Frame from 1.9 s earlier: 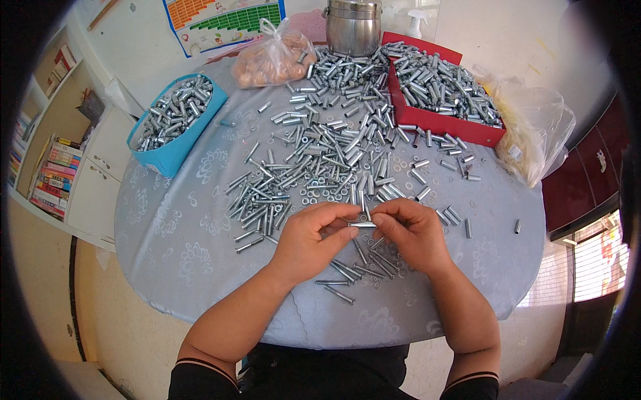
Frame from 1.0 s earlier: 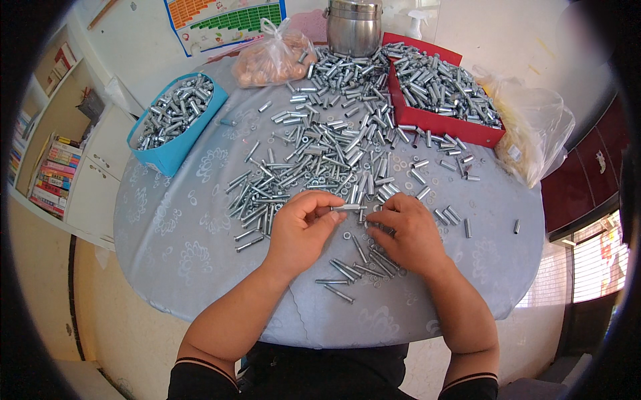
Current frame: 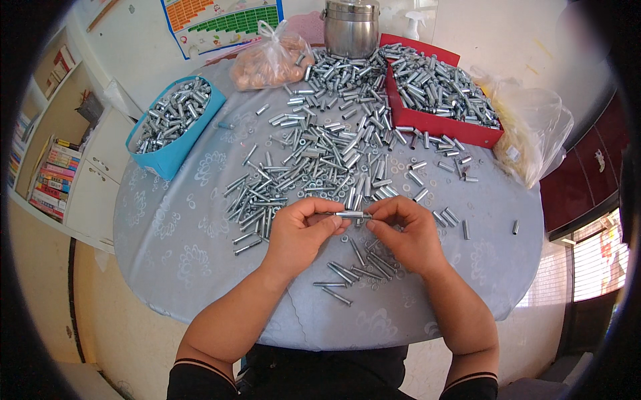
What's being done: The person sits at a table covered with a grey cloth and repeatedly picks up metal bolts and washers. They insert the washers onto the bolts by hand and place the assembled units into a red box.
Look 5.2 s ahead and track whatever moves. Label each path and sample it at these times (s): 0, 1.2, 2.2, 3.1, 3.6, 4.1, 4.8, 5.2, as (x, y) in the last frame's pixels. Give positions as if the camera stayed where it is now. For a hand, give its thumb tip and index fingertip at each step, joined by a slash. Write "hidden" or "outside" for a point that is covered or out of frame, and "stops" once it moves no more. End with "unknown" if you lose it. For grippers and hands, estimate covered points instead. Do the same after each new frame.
silver bolt with sleeve: (351, 214) hidden (348, 211) (351, 211) (354, 214) (358, 214) (331, 190) (324, 188)
silver hex nut: (345, 239) (345, 239) (345, 239) (345, 239) (345, 239) (345, 239) (345, 239) (359, 225)
flat metal washer: (368, 215) hidden (359, 211) (362, 211) (367, 214) (370, 213) (342, 186) (333, 185)
right hand: (373, 224)/(375, 217) (368, 243)/(375, 241) (371, 241)/(368, 234) (376, 216)/(378, 211) (371, 222)/(373, 212) (374, 222)/(375, 210) (368, 229)/(369, 220) (348, 246)/(349, 235)

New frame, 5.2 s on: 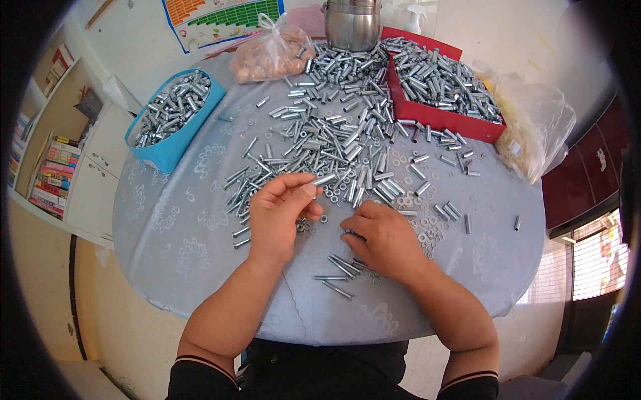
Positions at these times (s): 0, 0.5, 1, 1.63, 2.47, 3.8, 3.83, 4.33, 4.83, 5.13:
silver bolt with sleeve: (324, 180) (350, 200) (353, 205) (356, 207) (356, 210) (358, 210) (358, 210) (361, 212) (361, 213) (361, 222)
silver hex nut: (360, 218) (379, 200) (375, 204) (376, 206) (375, 209) (375, 210) (375, 210) hidden hidden hidden
flat metal washer: (335, 177) (363, 199) (365, 205) (369, 207) (370, 209) (371, 210) (371, 210) hidden hidden hidden
left hand: (308, 188)/(312, 177) (336, 206)/(339, 195) (337, 212)/(343, 200) (341, 214)/(346, 201) (341, 215)/(346, 203) (343, 216)/(348, 205) (343, 217)/(348, 205) (348, 220)/(351, 208) (349, 223)/(352, 211) (340, 212)/(341, 199)
right hand: (349, 239)/(351, 228) (380, 209)/(380, 194) (376, 213)/(374, 198) (381, 198)/(378, 207) (376, 212)/(377, 214) (373, 218)/(374, 210) (373, 218)/(374, 210) (378, 211)/(378, 209) (378, 209)/(375, 206) (376, 216)/(374, 219)

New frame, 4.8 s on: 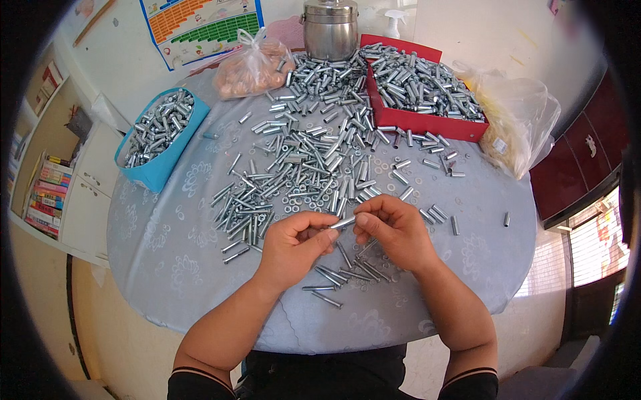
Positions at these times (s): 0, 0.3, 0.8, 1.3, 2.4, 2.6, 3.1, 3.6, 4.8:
silver threaded bolt: (345, 255) (345, 255) (345, 255) (345, 255) (345, 255) (345, 257) (325, 232) (303, 204) (332, 234)
silver metal sleeve: hidden hidden hidden hidden (387, 219) (387, 219) (387, 219) (382, 214) (335, 240)
left hand: (332, 233)/(335, 221) (323, 224)/(323, 210) (306, 211)/(310, 200) (282, 199)/(285, 189) (330, 245)/(339, 234) (336, 255)/(341, 245) (301, 207)/(306, 195) (299, 204)/(306, 185) (328, 223)/(335, 210)
right hand: (359, 218)/(357, 215) (358, 225)/(357, 228) (391, 188)/(381, 174) (377, 201)/(370, 199) (389, 192)/(383, 193) (400, 186)/(393, 186) (392, 198)/(391, 194) (383, 220)/(378, 209) (360, 228)/(356, 211)

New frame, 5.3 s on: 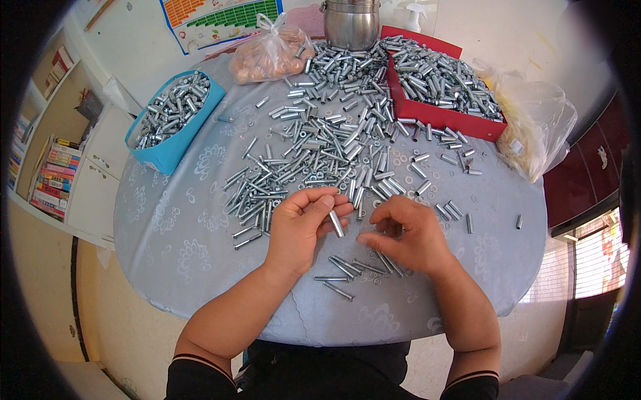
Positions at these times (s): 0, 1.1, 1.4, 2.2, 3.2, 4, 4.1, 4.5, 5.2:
silver threaded bolt: (334, 219) (362, 205) (348, 200) (352, 203) (360, 208) (363, 213) (363, 211) stops
silver metal sleeve: (337, 224) (365, 205) (351, 199) (354, 203) (361, 208) (365, 213) (365, 211) stops
left hand: (329, 197)/(336, 191) (353, 216)/(357, 198) (342, 209)/(344, 197) (341, 209)/(345, 198) (347, 215)/(351, 204) (349, 218)/(355, 209) (347, 216)/(353, 207) (343, 211)/(348, 202) (347, 215)/(351, 205)
right hand: (366, 238)/(378, 222) (386, 207)/(387, 205) (394, 211)/(394, 207) (387, 230)/(376, 224) (385, 211)/(386, 206) (380, 221)/(379, 207) (379, 218)/(380, 206) (375, 245)/(379, 237) (387, 208)/(387, 204)

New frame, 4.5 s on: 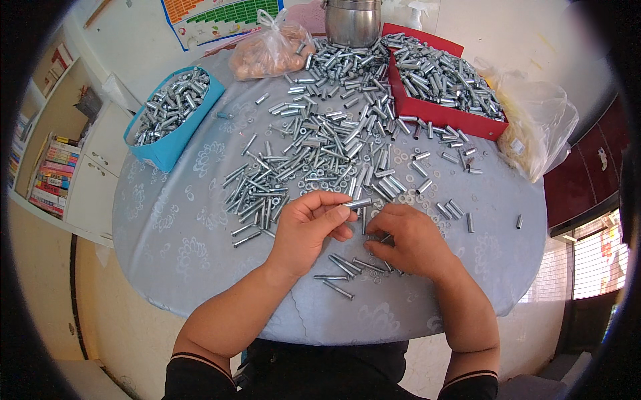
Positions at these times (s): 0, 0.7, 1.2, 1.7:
right hand: (375, 244)/(379, 236) (387, 207)/(388, 202) (383, 215)/(382, 202) (391, 203)/(390, 191)

